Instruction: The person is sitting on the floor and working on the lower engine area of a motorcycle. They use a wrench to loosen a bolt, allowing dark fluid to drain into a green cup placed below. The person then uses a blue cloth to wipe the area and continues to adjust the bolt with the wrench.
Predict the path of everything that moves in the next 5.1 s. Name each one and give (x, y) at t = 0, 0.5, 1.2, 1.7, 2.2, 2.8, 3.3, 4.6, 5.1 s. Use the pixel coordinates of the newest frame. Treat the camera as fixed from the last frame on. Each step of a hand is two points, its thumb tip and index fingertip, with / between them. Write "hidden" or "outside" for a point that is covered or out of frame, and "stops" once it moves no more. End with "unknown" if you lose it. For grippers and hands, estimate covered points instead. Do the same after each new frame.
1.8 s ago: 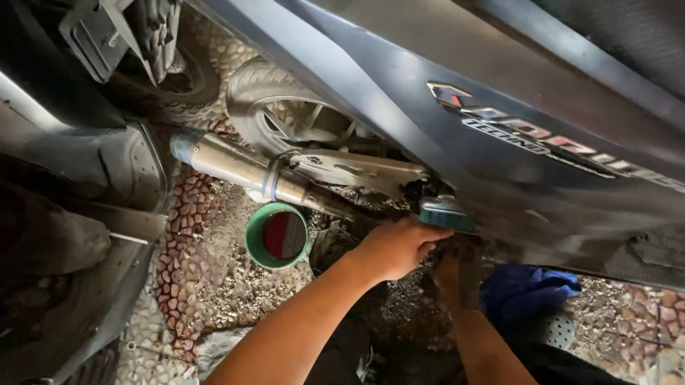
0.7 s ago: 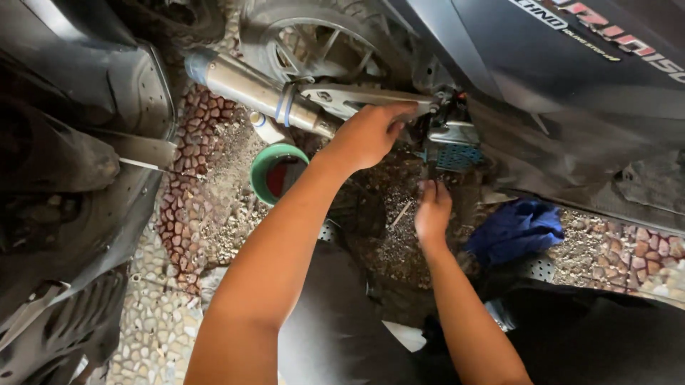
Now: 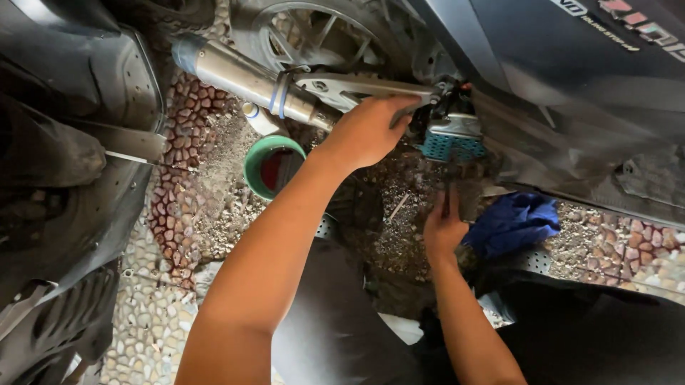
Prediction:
small dark-handled wrench: (447, 195) (436, 184) (452, 192) (443, 202) (328, 178) (300, 177) (307, 168) hidden hidden
small metal bolt: hidden hidden (370, 105) (328, 110) hidden hidden hidden (467, 149) (460, 138)
left hand: (408, 119)/(418, 98) (410, 117)/(418, 96) (388, 106)/(396, 84) (345, 107)/(350, 86) (254, 104)/(254, 79) (214, 123)/(212, 108) (229, 119)/(228, 105) (486, 151)/(488, 137) (478, 149)/(471, 139)
right hand: (438, 192)/(449, 180) (433, 195)/(442, 174) (444, 191)/(454, 179) (437, 198)/(447, 191) (328, 183)/(328, 173) (302, 180)/(298, 172) (309, 173)/(307, 165) (444, 209)/(444, 212) (426, 228)/(429, 223)

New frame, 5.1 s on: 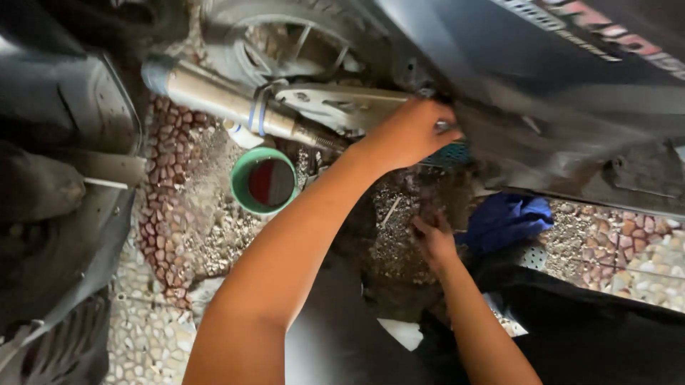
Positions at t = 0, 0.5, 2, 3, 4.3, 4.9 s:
small metal bolt: (442, 126) (407, 66) (398, 81) (413, 118) hidden hidden
left hand: (461, 137)/(454, 127) (445, 66)/(435, 70) (433, 70)/(425, 77) (439, 116)/(436, 108) (504, 210)/(471, 182) (505, 207)/(504, 199)
right hand: (419, 220)/(422, 214) (423, 196)/(428, 190) (426, 196)/(433, 186) (448, 196)/(455, 188) (526, 202)/(531, 195) (558, 230)/(562, 224)

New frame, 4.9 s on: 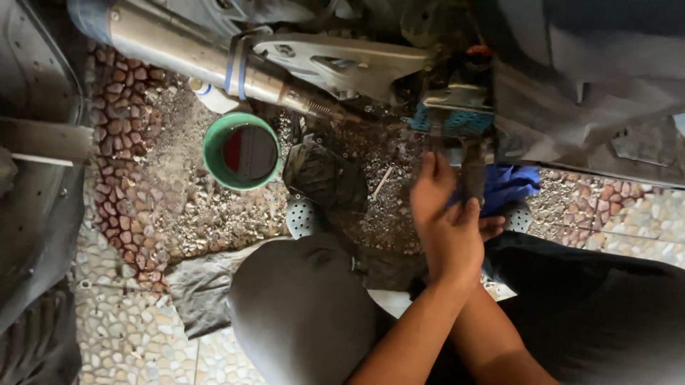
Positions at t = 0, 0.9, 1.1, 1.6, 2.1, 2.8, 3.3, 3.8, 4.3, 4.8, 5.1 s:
left hand: (473, 201)/(472, 190) (429, 268)/(435, 252) (428, 275)/(431, 255) (443, 290)/(452, 269) (469, 306)/(480, 293) (446, 294)/(448, 287) (495, 315)/(487, 295) (462, 266)/(497, 232) (460, 259)/(472, 244) (452, 262)/(480, 236) (451, 247)/(459, 235)
right hand: (523, 223)/(526, 216) (448, 188)/(458, 182) (437, 193)/(462, 177) (474, 192)/(462, 196) (472, 219)/(473, 214) (438, 218)/(443, 211) (452, 193)/(445, 191) (455, 204)/(453, 199) (400, 218)/(400, 206) (400, 210)/(401, 201) (442, 202)/(444, 201)

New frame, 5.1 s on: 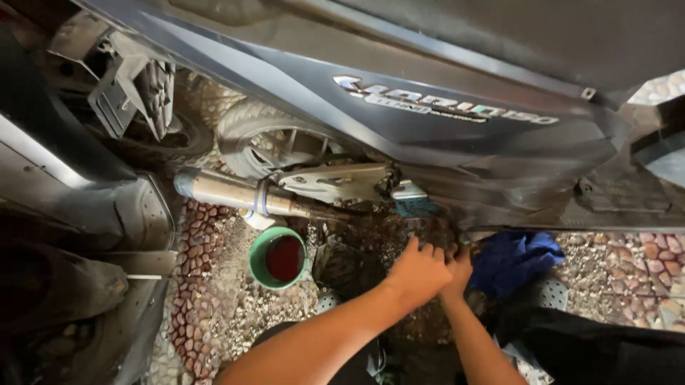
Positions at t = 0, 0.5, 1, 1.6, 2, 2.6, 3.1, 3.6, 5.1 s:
small dark-handled wrench: hidden hidden hidden hidden hidden (410, 231) (397, 214) (388, 213) (418, 214)
left hand: (434, 273)/(440, 263) (423, 274)/(448, 256) (415, 263)/(436, 261) (418, 270)/(436, 261) (428, 265)/(439, 258) (378, 201)/(375, 191) (372, 200)/(370, 190) (372, 202)/(371, 194) (370, 204)/(371, 196)
right hand: (448, 247)/(452, 247) (416, 259)/(424, 246) (425, 249)/(426, 244) (396, 258)/(396, 245) (394, 241)/(399, 252) (408, 237)/(410, 223) (415, 229)/(407, 213) (409, 232)/(399, 220) (436, 224)/(427, 210)

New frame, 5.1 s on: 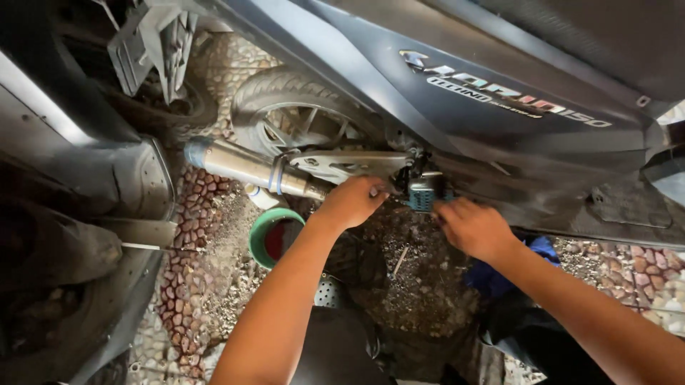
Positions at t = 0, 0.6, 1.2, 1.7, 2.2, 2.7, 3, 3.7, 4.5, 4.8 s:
small dark-handled wrench: (430, 211) (439, 211) (447, 209) (447, 212) (420, 266) (412, 255) (409, 239) (418, 241) (424, 234) (434, 242)
small metal bolt: (376, 191) (378, 190) (378, 191) (379, 193) (390, 201) (381, 184) (375, 182) (381, 182) (379, 183) (375, 183)
left hand: (386, 196)/(386, 189) (387, 194)/(384, 189) (389, 195)/(387, 190) (390, 198)/(389, 192) (402, 204)/(401, 200) (397, 186)/(398, 181) (389, 180)/(389, 175) stops
right hand: (447, 221)/(440, 207) (444, 218)/(438, 199) (460, 234)/(449, 208) (455, 230)/(455, 212) (419, 289)/(418, 273) (408, 252)/(413, 245) (404, 245)/(408, 239) (414, 232)/(416, 236) (420, 231)/(426, 230) (431, 238)/(436, 232)

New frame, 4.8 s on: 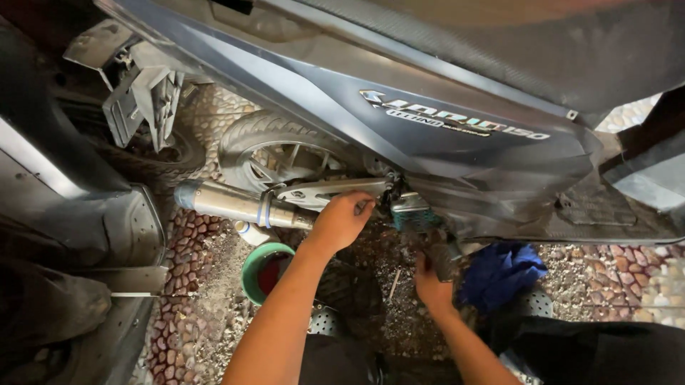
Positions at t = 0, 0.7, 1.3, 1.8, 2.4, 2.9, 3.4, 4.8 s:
small dark-handled wrench: (425, 259) (454, 254) hidden hidden hidden (452, 251) (452, 263) hidden
right hand: (422, 255)/(425, 249) (449, 249)/(450, 251) (430, 264)/(433, 265) (417, 251)/(425, 261) (441, 269)/(448, 267) (432, 261)/(437, 256) (445, 256)/(446, 259) (441, 252)/(447, 242)

